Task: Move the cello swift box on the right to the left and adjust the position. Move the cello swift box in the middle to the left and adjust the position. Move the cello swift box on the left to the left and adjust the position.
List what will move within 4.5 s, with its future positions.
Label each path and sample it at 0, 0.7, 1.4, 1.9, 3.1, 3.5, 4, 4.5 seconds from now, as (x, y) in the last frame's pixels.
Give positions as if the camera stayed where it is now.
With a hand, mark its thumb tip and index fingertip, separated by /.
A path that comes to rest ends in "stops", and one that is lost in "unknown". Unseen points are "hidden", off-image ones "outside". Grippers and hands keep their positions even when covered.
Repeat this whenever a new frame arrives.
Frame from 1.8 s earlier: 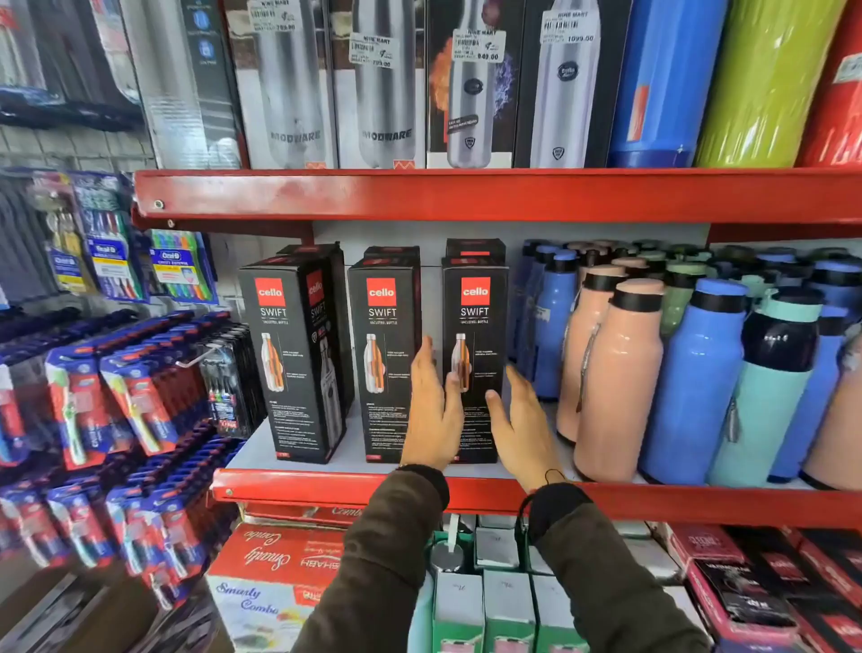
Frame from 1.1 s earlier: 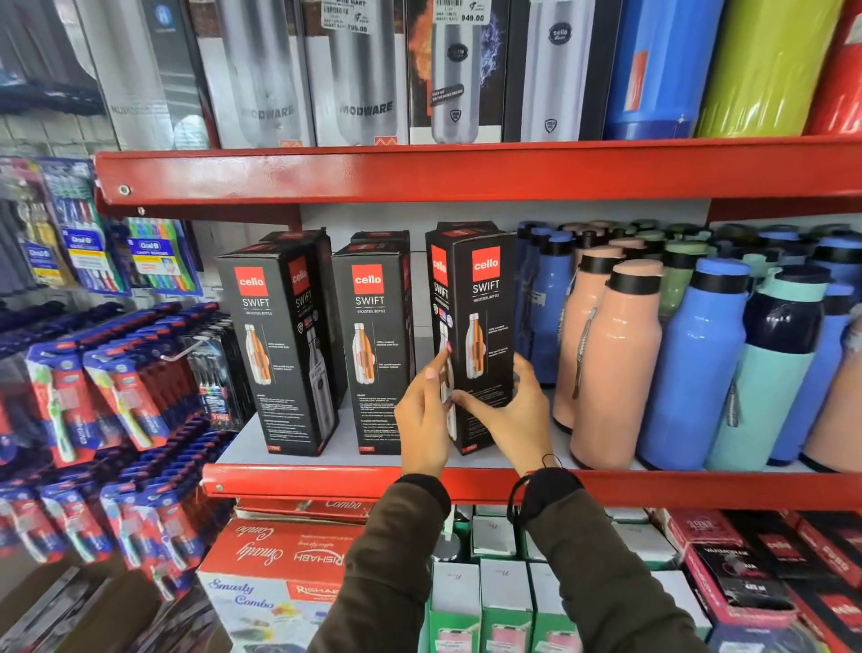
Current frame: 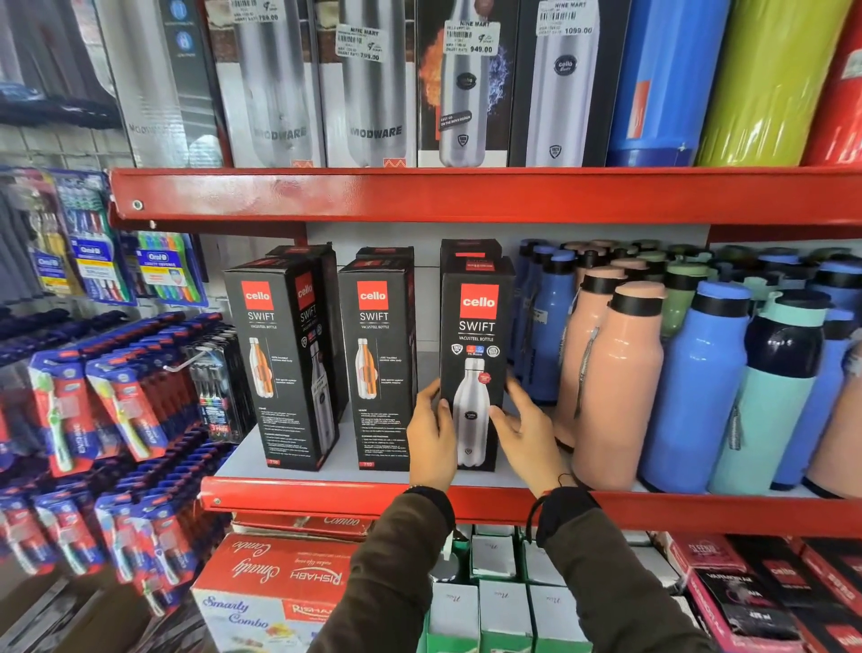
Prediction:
left hand: (440, 402)/(439, 383) (443, 407)/(435, 381) (350, 385)/(337, 362) (331, 385)/(349, 367) (339, 403)/(342, 383) (341, 407)/(342, 382) (322, 404)/(328, 385) (256, 393)/(241, 365)
right hand: (491, 410)/(499, 372) (492, 411)/(496, 379) (411, 401)/(419, 373) (369, 414)/(398, 384) (390, 414)/(403, 370) (394, 412)/(405, 374) (387, 405)/(394, 392) (298, 414)/(316, 385)

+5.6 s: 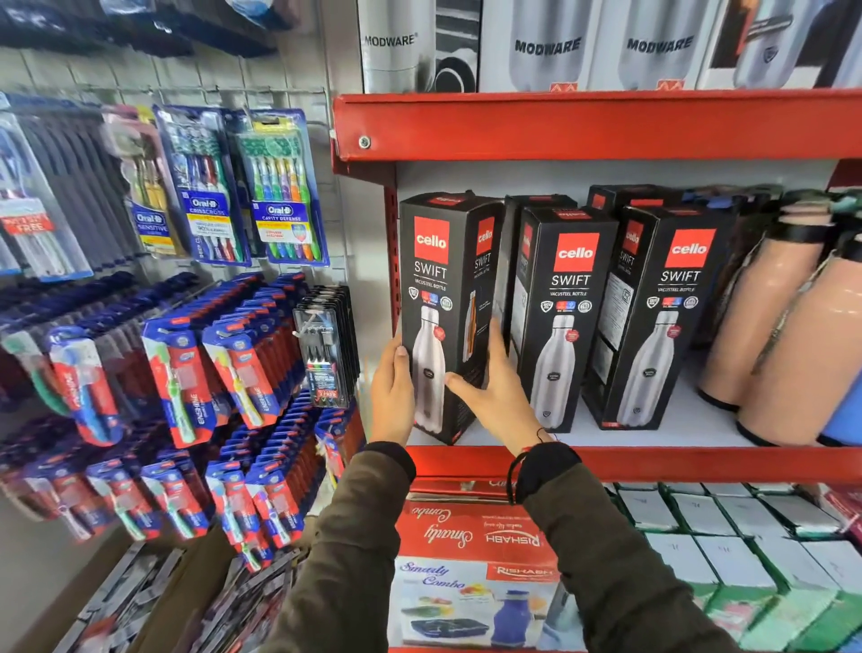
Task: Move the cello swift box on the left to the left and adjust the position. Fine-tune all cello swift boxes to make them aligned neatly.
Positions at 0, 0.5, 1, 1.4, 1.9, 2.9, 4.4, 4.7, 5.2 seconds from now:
black Cello Swift bottle box: (660, 319) (660, 319) (660, 319) (660, 319) (660, 319) (660, 319) (658, 318) (640, 316) (653, 324)
left hand: (402, 350)/(415, 335) (413, 362)/(420, 344) (415, 366)/(416, 353) (419, 381)/(417, 368) (419, 396)/(409, 375) (527, 370)/(512, 357) (650, 379)/(630, 343) (631, 362)/(604, 347) (638, 377)/(618, 359)
right hand: (445, 377)/(489, 316) (469, 375)/(478, 322) (471, 367)/(474, 338) (480, 383)/(486, 356) (507, 389)/(510, 363) (584, 380)/(579, 368) (683, 382)/(686, 361) (672, 378)/(659, 365) (691, 391)/(680, 376)

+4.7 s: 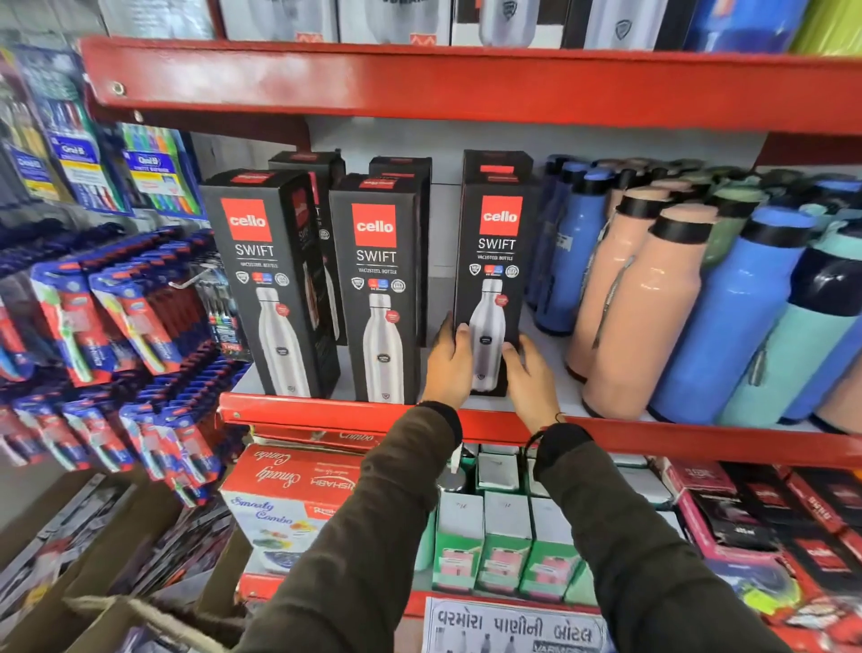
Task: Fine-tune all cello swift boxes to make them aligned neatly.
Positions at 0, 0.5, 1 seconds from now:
left hand: (462, 328)/(452, 314) (459, 342)/(455, 325) (457, 353)/(453, 336)
right hand: (507, 346)/(507, 334) (512, 358)/(512, 345) (513, 369)/(515, 358)

